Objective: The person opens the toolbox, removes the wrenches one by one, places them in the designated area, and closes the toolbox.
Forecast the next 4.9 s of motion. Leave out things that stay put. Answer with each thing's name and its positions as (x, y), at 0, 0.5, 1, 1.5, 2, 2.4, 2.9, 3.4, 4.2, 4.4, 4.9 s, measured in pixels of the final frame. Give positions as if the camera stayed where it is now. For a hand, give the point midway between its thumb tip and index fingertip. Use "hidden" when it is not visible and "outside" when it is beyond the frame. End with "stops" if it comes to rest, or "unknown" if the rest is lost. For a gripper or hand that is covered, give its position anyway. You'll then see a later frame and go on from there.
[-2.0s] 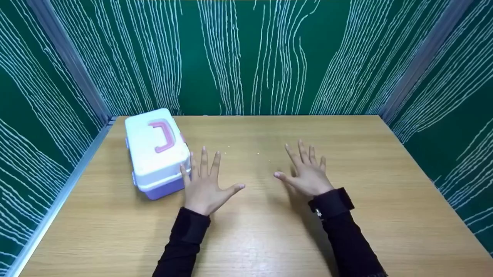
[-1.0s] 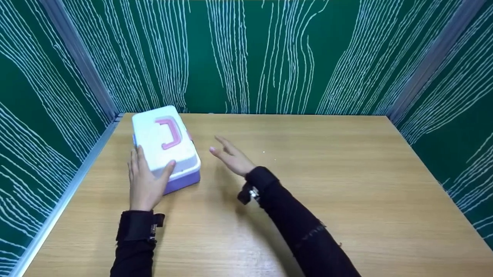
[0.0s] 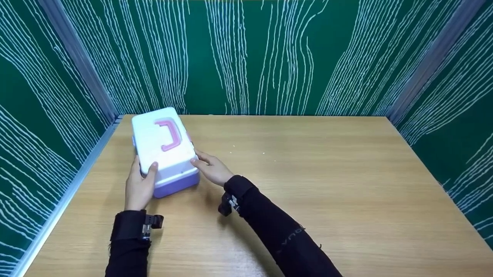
purple toolbox with white lid: (165, 152) (177, 153) (194, 153) (216, 154) (239, 156) (251, 160) (261, 166) stops
left hand: (154, 156) (166, 156) (183, 157) (206, 157) (229, 160) (240, 163) (249, 168) (252, 170) (291, 181) stops
right hand: (203, 152) (213, 154) (230, 158) (252, 163) (275, 168) (287, 175) (297, 185) (300, 188) (303, 157) (300, 160) (298, 163)

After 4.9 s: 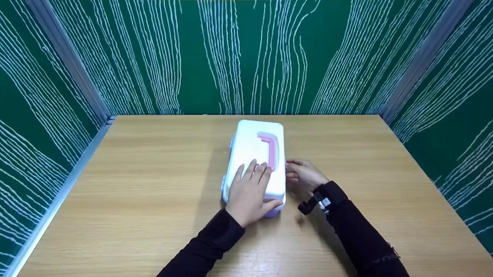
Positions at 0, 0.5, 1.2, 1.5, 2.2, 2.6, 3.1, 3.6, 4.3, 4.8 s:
right hand: (293, 163) (295, 162) (301, 156) (304, 155) (298, 167) (293, 169) (292, 168) (295, 164) (294, 163) (291, 165)

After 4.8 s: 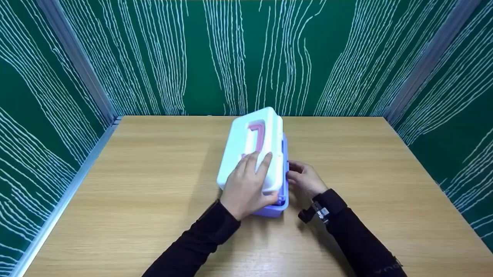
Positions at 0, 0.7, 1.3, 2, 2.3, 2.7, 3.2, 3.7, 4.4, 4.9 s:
purple toolbox with white lid: (255, 166) (254, 165) (249, 167) (241, 169) (236, 170) (234, 171) stops
left hand: (284, 172) (267, 160) (226, 155) (187, 162) (182, 170) (183, 181) (181, 190) (176, 170) (203, 133) (207, 152)

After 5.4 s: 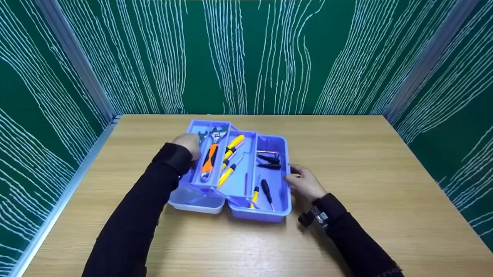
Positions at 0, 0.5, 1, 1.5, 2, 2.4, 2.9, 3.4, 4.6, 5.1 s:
silver open-end wrench: (198, 150) (193, 149) (189, 139) (235, 133) (273, 160) (280, 161) (309, 156) (331, 159) (323, 175) (324, 176)
left hand: (207, 152) (208, 146) (202, 140) (241, 138) (276, 169) (282, 174) (246, 157) (195, 151) (186, 156) (186, 157)
right hand: (294, 170) (294, 170) (301, 163) (293, 153) (279, 165) (286, 165) (316, 155) (336, 157) (335, 177) (335, 182)

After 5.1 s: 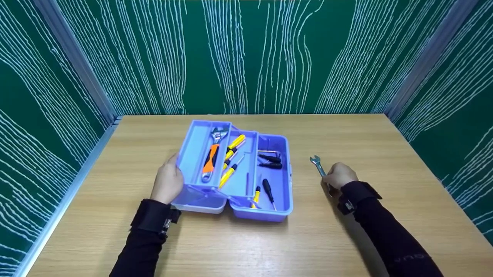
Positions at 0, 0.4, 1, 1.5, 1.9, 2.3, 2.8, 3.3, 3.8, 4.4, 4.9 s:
orange-handled adjustable wrench: (213, 154) (213, 154) (213, 154) (213, 154) (213, 154) (213, 154) (212, 154) (209, 153) (207, 150) (212, 136) (250, 147)
left hand: (187, 157) (187, 157) (187, 157) (192, 152) (222, 134) (229, 154) (228, 158) (226, 152) (223, 146) (224, 130) (258, 149)
right hand: (337, 181) (328, 160) (297, 163) (295, 166) (295, 167) (295, 167) (295, 168) (295, 168) (296, 168) (301, 159) (285, 152)

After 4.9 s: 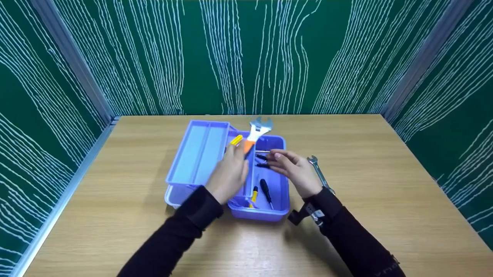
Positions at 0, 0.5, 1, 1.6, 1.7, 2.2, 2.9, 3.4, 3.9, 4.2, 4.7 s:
orange-handled adjustable wrench: (247, 147) (272, 160) (275, 163) (322, 157) (329, 156) (353, 159) (353, 168) (352, 172) stops
left hand: (256, 148) (277, 164) (283, 168) (214, 153) (203, 153) (186, 158) stops
right hand: (283, 151) (276, 158) (282, 160) (328, 151) (336, 151) (355, 154) (358, 163) (357, 167) (359, 173) stops

